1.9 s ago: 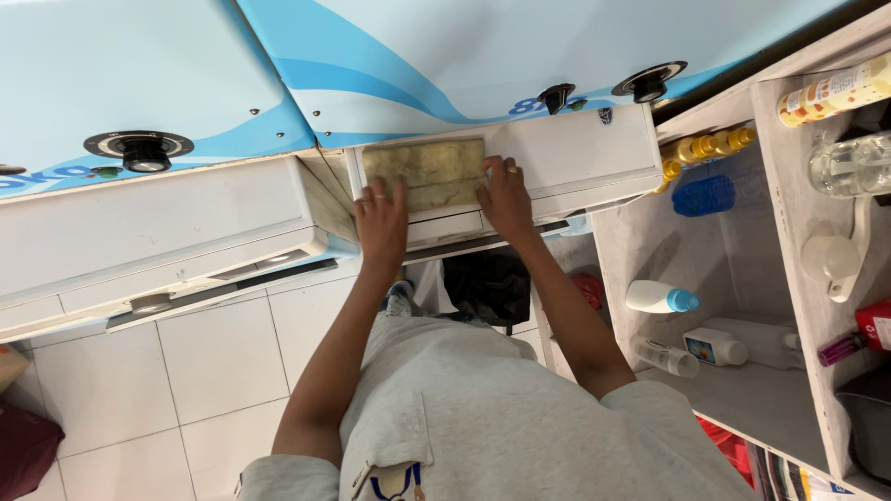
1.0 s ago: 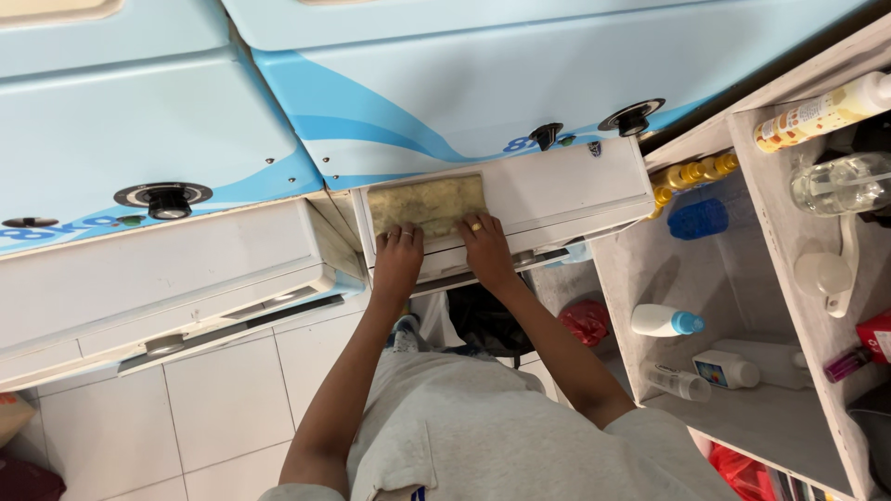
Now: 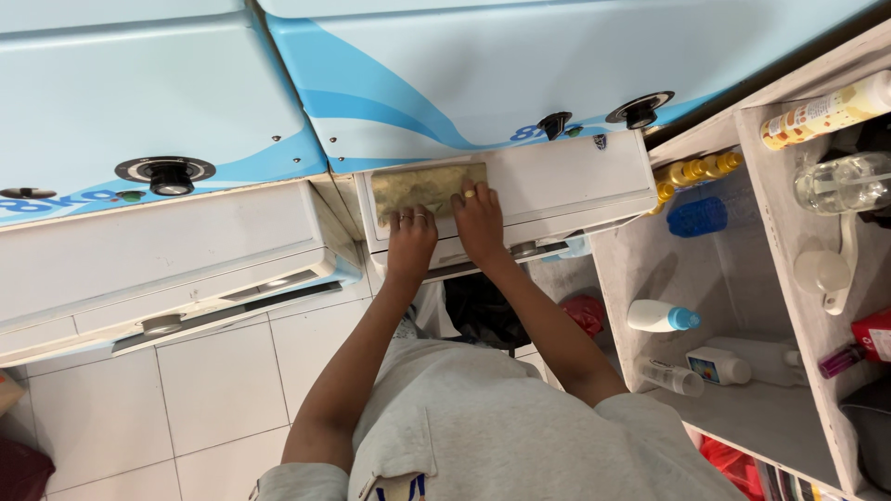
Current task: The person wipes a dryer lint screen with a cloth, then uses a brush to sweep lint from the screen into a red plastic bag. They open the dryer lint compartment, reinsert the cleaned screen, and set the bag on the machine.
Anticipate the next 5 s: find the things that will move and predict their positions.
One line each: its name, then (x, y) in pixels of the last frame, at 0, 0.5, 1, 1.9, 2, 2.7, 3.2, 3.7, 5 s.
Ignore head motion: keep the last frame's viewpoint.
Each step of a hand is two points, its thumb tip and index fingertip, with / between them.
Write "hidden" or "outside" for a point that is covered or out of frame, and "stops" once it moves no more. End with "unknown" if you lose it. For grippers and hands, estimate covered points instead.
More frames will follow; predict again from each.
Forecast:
yellowish chamois cloth: (429, 189) (432, 152) (434, 126) (439, 134) (440, 132) (452, 163) (529, 266) (572, 358) (704, 375)
clear plastic tube container: (670, 376) (670, 376) (670, 376) (670, 376) (670, 376) (670, 376) (670, 376) (670, 376) (617, 323)
left hand: (420, 226)/(419, 210) (416, 186)/(418, 169) (412, 148)/(417, 128) (411, 153)/(413, 137) (414, 151)/(415, 133) (452, 155)/(436, 152) (530, 259)/(521, 252) (579, 341)/(588, 332) (595, 341)/(624, 306)
right hand: (461, 208)/(457, 199) (465, 177)/(460, 163) (467, 136)/(458, 122) (461, 132)/(458, 123) (460, 130)/(457, 121) (460, 161)/(469, 156) (542, 266)/(534, 274) (584, 363)/(576, 359) (674, 374)/(700, 374)

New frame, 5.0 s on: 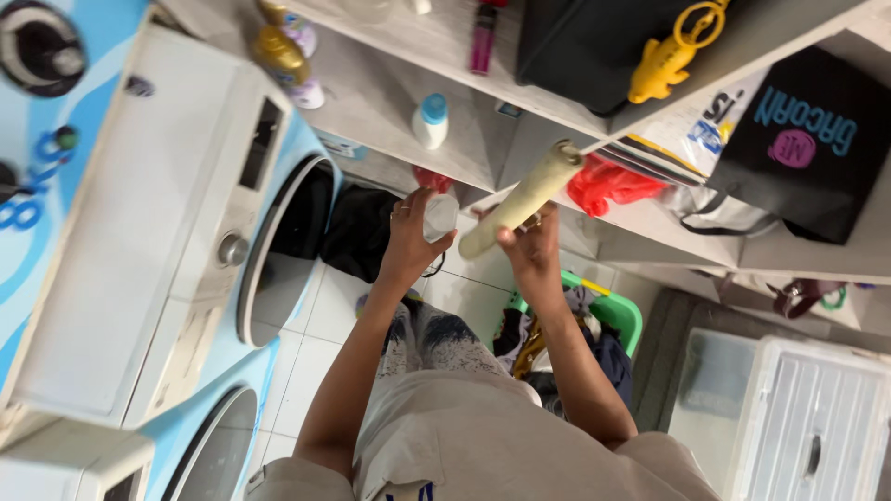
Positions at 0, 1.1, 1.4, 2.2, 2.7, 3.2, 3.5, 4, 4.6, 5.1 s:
yellowish chamois cloth: (519, 200) (343, 216) (304, 233) (274, 258) (274, 239) (248, 187) (253, 189) (262, 209) (248, 227) (229, 281)
clear plastic tube container: (440, 217) (321, 245) (297, 248) (263, 275) (265, 254) (233, 208) (235, 209) (239, 225) (240, 249) (222, 331)
translucent plastic container cap: outside outside outside outside outside outside outside (95, 232) (94, 293) (5, 326)
left hand: (452, 234)/(435, 189) (371, 237)/(322, 182) (352, 241)/(279, 190) (321, 256)/(243, 222) (319, 239)/(260, 203) (295, 199)/(216, 163) (303, 199)/(224, 155) (317, 219)/(228, 169) (324, 236)/(200, 188) (240, 259)/(148, 167)
right hand: (499, 231)/(518, 199) (352, 218)/(345, 185) (314, 211)/(300, 199) (260, 246)/(256, 228) (267, 240)/(246, 210) outside outside (277, 231)/(203, 180) (275, 274)/(207, 230) (288, 352)/(187, 182)

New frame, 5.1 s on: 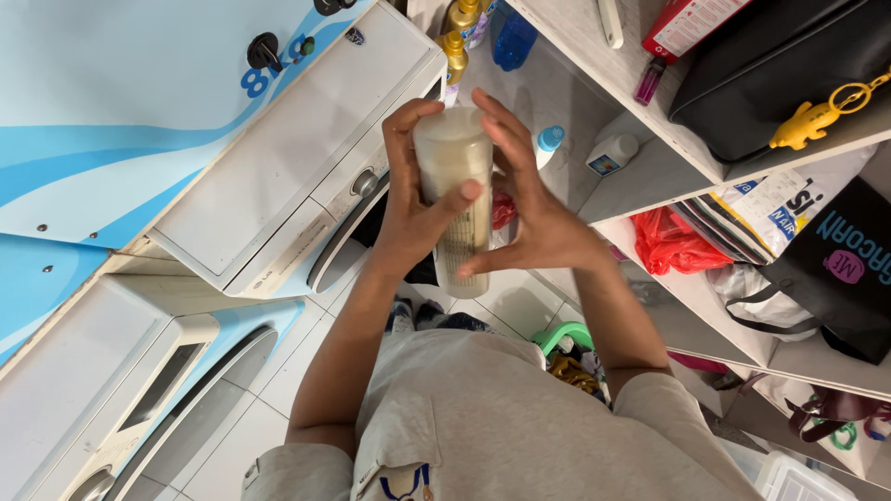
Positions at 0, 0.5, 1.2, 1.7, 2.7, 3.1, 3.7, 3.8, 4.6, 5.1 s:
yellowish chamois cloth: (457, 202) (453, 214) (446, 214) (461, 211) (508, 213) hidden hidden hidden hidden hidden
clear plastic tube container: (459, 230) (458, 245) (462, 234) (474, 228) (504, 218) (569, 205) (588, 194) (587, 192) (606, 181) (606, 181)
translucent plastic container cap: (452, 143) (447, 158) (439, 170) (461, 170) (520, 190) (593, 197) (604, 187) (605, 186) (619, 172) (619, 172)
white long-handled brush: (608, 19) (608, 19) (608, 19) (608, 19) (608, 19) (608, 19) (608, 19) (608, 19) (608, 19) outside
left hand: (479, 187)/(431, 105) (372, 162)/(433, 133) (461, 175)/(452, 141) (484, 188)/(472, 149) (521, 219)/(510, 178) (531, 258)/(516, 217) (557, 244)/(546, 216) (553, 245)/(543, 222) (488, 194)/(477, 173) (500, 183)/(495, 163)
right hand: (462, 277)/(492, 117) (421, 221)/(470, 142) (423, 248)/(482, 142) (436, 250)/(482, 143) (488, 243)/(529, 177) (559, 230)/(599, 187) (596, 211)/(618, 181) (597, 206)/(618, 179) (503, 200)/(512, 193) (587, 54)/(605, 17)

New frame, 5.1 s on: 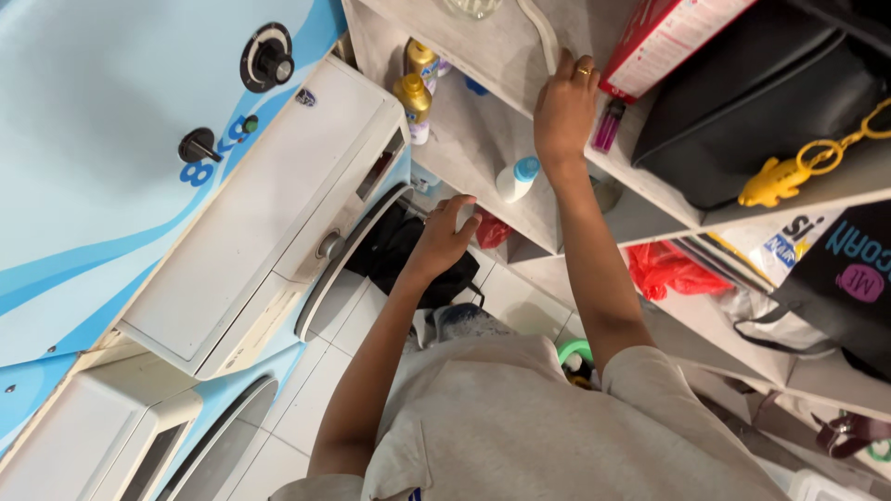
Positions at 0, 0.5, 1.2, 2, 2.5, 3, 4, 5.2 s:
white long-handled brush: (544, 35) (581, 176) (429, 290) (419, 272) (382, 259) (262, 320) (147, 381) (50, 380)
small red plastic bag: (490, 230) (490, 230) (490, 230) (481, 232) (415, 251) (274, 311) (75, 439) outside
left hand: (477, 218)/(472, 197) (489, 253)/(489, 237) (440, 288)/(434, 290) (431, 266)/(430, 275) (391, 272)/(380, 258) (271, 340)/(278, 338) (118, 419)/(119, 411) outside/(4, 441)
right hand: (554, 81)/(567, 43) (567, 229)/(592, 215) (469, 316)/(471, 304) (483, 226)/(482, 219) (466, 298)/(449, 276) (343, 307)/(304, 296) (195, 369)/(142, 356) unknown

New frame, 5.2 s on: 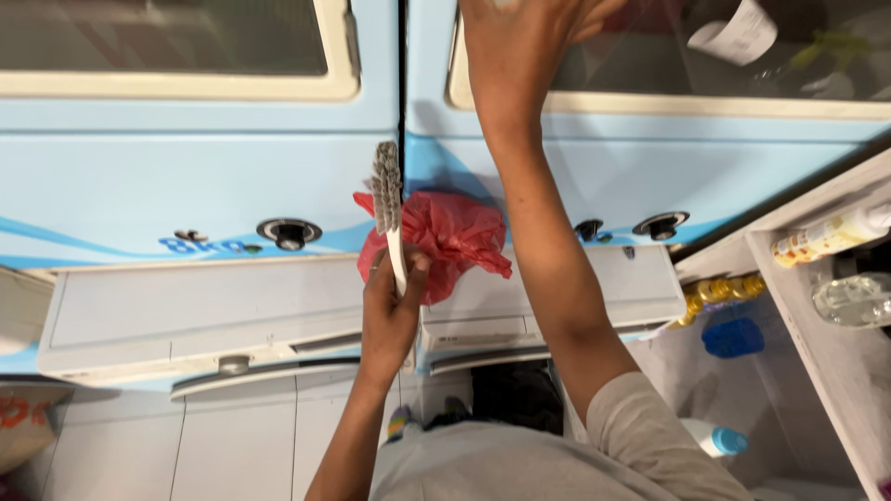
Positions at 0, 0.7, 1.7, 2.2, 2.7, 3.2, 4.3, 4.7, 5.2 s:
white long-handled brush: (395, 248) (399, 224) (412, 209) (428, 203) (440, 190) (465, 205) (564, 243) (559, 233) (521, 230)
small red plastic bag: (436, 245) (431, 225) (440, 222) (452, 223) (462, 204) (499, 227) (616, 287) (595, 256) (571, 259)
cream-framed dryer door with window: hidden outside outside outside (787, 15) outside outside outside outside
left hand: (423, 262)/(422, 261) (430, 238)/(431, 236) (442, 230)/(445, 230) (457, 227)/(459, 229) (463, 212)/(466, 217) (489, 229)/(490, 233) (584, 273)/(586, 271) (580, 259)/(578, 259) (543, 251)/(545, 248)

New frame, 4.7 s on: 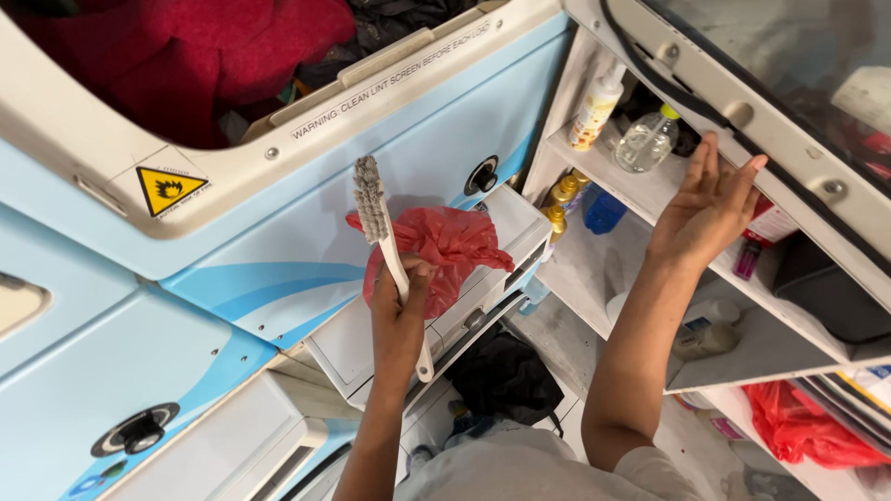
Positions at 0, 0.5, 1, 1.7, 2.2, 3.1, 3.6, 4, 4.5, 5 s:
white long-handled brush: (393, 257) (364, 273) (361, 264) (357, 264) (349, 270) (353, 268) (362, 276) (366, 282) (360, 281) (344, 263)
small red plastic bag: (434, 256) (422, 267) (418, 267) (416, 266) (410, 271) (417, 285) (425, 291) (429, 298) (425, 300) (417, 333)
cream-framed dryer door with window: (787, 90) (640, 22) stops
left hand: (423, 268)/(424, 266) (394, 278)/(396, 273) (390, 273)/(391, 266) (386, 273)/(390, 268) (378, 279)/(383, 272) (378, 283)/(381, 277) (386, 294)/(391, 286) (389, 297)/(393, 289) (384, 297)/(387, 288) (356, 281)/(353, 273)
right hand: (759, 167)/(751, 152) (476, 116)/(475, 97) (284, 45)/(336, 67) (284, 80)/(340, 89) (294, 74)/(342, 83) (319, 75)/(352, 82) (320, 61)/(351, 80) (317, 60)/(348, 76) (324, 43)/(350, 67) (316, 44)/(344, 64)

